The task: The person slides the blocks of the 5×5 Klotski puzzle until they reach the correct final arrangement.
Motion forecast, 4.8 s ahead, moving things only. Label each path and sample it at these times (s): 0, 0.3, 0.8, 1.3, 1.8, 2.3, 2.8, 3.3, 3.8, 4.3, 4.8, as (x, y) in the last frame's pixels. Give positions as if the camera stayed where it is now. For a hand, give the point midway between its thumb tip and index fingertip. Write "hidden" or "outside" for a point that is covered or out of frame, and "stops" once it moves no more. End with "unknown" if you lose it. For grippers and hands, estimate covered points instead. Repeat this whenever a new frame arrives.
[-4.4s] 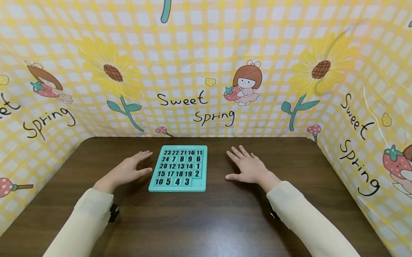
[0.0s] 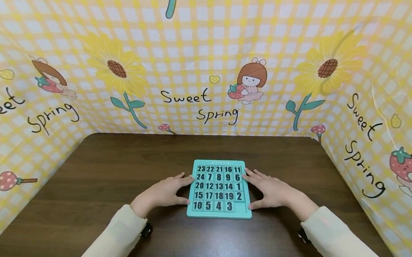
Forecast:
left hand: (187, 188) (191, 191) (201, 198) (221, 219) (228, 222) (236, 222) (219, 219) (217, 220) (225, 221) (211, 214) (205, 217)

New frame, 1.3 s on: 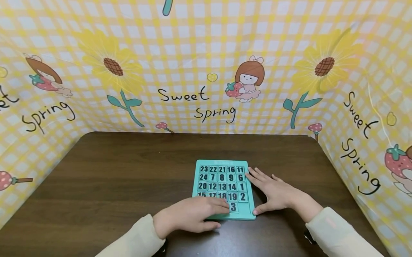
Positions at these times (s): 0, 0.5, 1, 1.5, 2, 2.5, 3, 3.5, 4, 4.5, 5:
left hand: (219, 217) (226, 220) (234, 220) (217, 217) (215, 218) (223, 219) (209, 213) (203, 216) (209, 216) unknown

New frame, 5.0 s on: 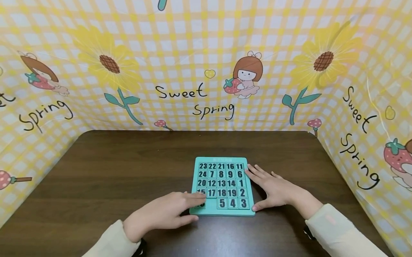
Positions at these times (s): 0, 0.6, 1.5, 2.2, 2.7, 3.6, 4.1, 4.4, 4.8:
left hand: (196, 208) (188, 213) (193, 203) (192, 206) (192, 211) (191, 189) (191, 194) (191, 197) (192, 188)

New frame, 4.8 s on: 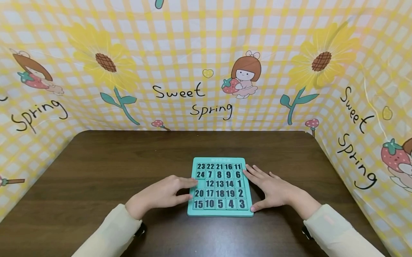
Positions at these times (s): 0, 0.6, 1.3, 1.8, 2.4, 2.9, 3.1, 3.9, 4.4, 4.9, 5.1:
left hand: (190, 189) (191, 182) (190, 191) (195, 175) (196, 170) (195, 177) (195, 178) (207, 167) (203, 168) (197, 168) (201, 169)

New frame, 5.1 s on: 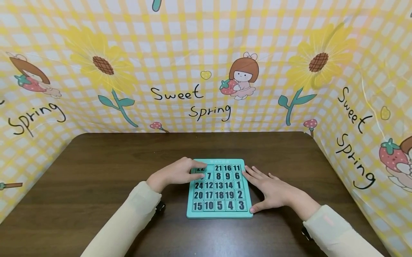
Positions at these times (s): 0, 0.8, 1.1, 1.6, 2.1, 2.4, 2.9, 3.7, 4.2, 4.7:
left hand: (200, 171) (214, 170) (211, 170) (211, 171) (208, 171) (205, 171) (218, 175) (211, 176) (223, 178) (228, 178)

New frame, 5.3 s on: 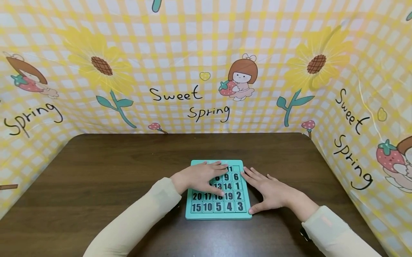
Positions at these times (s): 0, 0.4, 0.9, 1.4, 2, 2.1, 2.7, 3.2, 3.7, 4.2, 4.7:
left hand: (220, 181) (217, 181) (226, 192) (226, 185) (226, 185) (226, 188) unknown

